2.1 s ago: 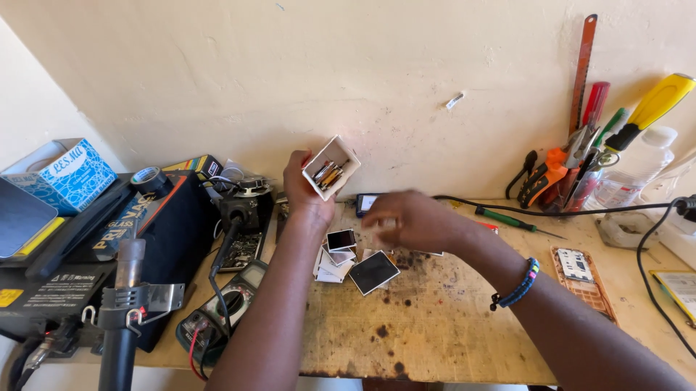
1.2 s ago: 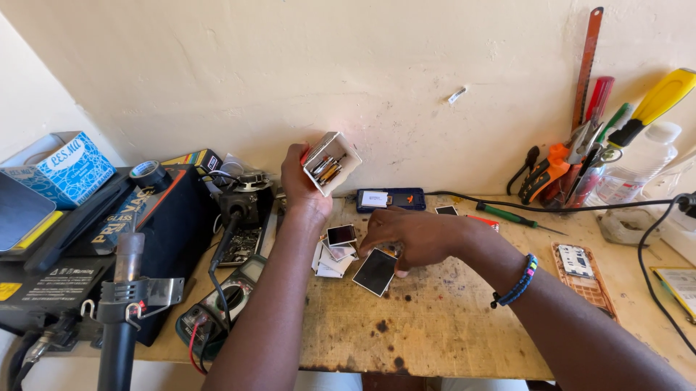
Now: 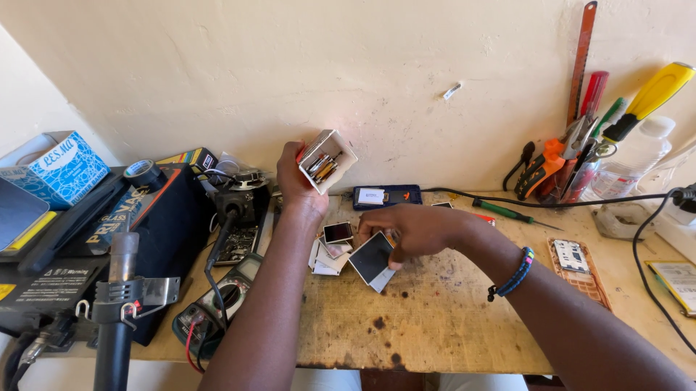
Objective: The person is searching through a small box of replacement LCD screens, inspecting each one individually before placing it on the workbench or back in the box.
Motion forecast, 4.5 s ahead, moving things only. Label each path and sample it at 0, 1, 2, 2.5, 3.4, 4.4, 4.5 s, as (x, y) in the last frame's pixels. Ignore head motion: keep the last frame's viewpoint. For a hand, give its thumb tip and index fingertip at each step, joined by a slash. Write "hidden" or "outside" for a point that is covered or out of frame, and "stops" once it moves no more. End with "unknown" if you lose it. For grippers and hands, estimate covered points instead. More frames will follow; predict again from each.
small red and black cardboard box: (326, 162) (349, 170) (362, 169) (355, 168) (345, 164) (328, 161) (325, 160)
large black LCD screen: (372, 257) (355, 183) hidden hidden hidden hidden hidden
left hand: (300, 144)/(305, 150) (326, 146)/(332, 151) (344, 153)/(347, 164) (338, 150)/(343, 160) (327, 148)/(333, 155) (300, 143)/(306, 148) (296, 141)/(303, 146)
right hand: (391, 266)/(363, 243) (382, 169)/(369, 180) (375, 190)/(354, 190) (377, 181)/(355, 186) (368, 195)/(346, 179) (364, 233)/(333, 225) (342, 238)/(329, 218)

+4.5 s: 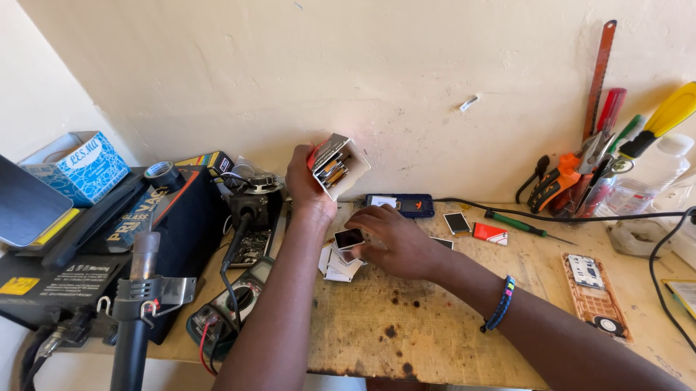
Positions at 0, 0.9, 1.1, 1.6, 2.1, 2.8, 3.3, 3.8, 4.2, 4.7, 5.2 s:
small red and black cardboard box: (338, 166) (338, 166) (339, 166) (339, 167) (342, 167) (372, 179) (369, 179) (332, 168) (347, 172) (353, 174) (369, 178)
small black LCD screen: (348, 238) (348, 232) (343, 245) (357, 225) (381, 181) hidden hidden hidden hidden hidden hidden
small glossy LCD screen: (349, 255) (341, 245) (341, 248) (349, 227) (379, 183) hidden hidden hidden hidden hidden hidden
small white-backed LCD screen with printed label: hidden (354, 270) (354, 270) (354, 270) (354, 270) (354, 270) (354, 270) (352, 273) (360, 271) (384, 181) hidden
left hand: (311, 147)/(317, 152) (310, 147)/(316, 151) (310, 147)/(316, 152) (313, 148)/(317, 154) (312, 150)/(322, 156) (344, 163)/(353, 174) (337, 167)/(345, 173) (308, 153)/(316, 155) (319, 152)/(328, 156) (323, 158)/(333, 163) (344, 164)/(353, 170)
right hand: (354, 244)/(343, 224) (355, 240)/(353, 236) (345, 253)/(342, 242) (360, 233)/(362, 227) (388, 191)/(390, 188) (399, 171)/(402, 175) (396, 178)/(398, 175) (353, 265)/(353, 251) (358, 276)/(355, 267) (391, 186)/(387, 177) (399, 178)/(390, 177)

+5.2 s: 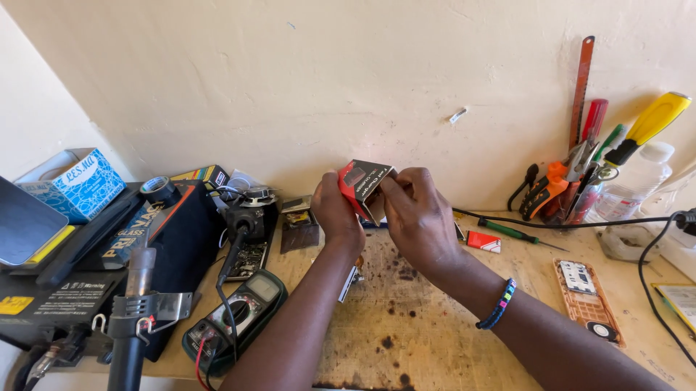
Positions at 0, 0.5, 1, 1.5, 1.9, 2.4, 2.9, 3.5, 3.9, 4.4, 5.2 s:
small red and black cardboard box: (363, 188) (356, 184) (333, 177) (336, 180) (347, 184) (363, 191) (361, 191) (335, 180) stops
white-backed LCD screen: (348, 283) (348, 283) (348, 283) (343, 284) (355, 216) (369, 186) hidden hidden hidden hidden hidden
left hand: (338, 175)/(347, 180) (328, 170)/(340, 174) (306, 160)/(317, 162) (307, 166)/(314, 170) (327, 169)/(334, 178) (347, 172)/(352, 178) (347, 170)/(356, 178) (313, 161)/(318, 168) stops
right hand: (392, 187)/(383, 186) (395, 201)/(377, 200) (354, 277)/(334, 259) (349, 284)/(337, 265) (365, 223)/(364, 211) (380, 188)/(374, 193) (378, 191)/(377, 194) (349, 273)/(340, 245) (349, 260)/(341, 254) (350, 282)/(354, 284) (343, 278)/(341, 252)

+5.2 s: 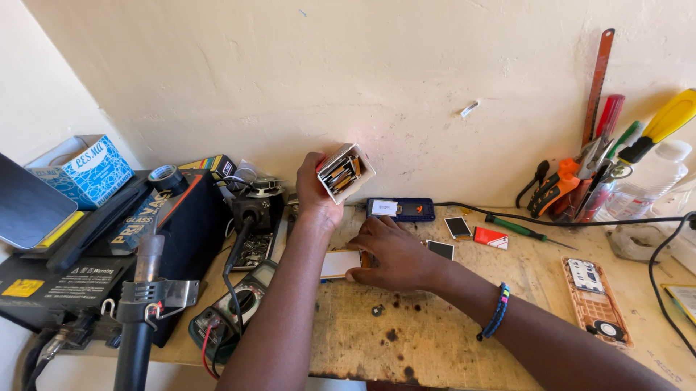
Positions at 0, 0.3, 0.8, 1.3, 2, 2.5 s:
small red and black cardboard box: (346, 174) (346, 174) (342, 173) (342, 172) (375, 185) (378, 190)
large white-backed LCD screen with orange ribbon: (340, 263) (345, 266) (343, 273) (359, 233) (390, 175) hidden
left hand: (322, 157)/(327, 162) (322, 156)/(327, 164) (319, 153)/(324, 160) (319, 154)/(324, 159) (359, 174)/(362, 178) (370, 172)/(373, 177)
right hand: (349, 271)/(348, 245) (350, 274)/(350, 246) (353, 276)/(351, 253) (366, 231)/(358, 224) (395, 189)/(383, 191) (393, 172)/(382, 160)

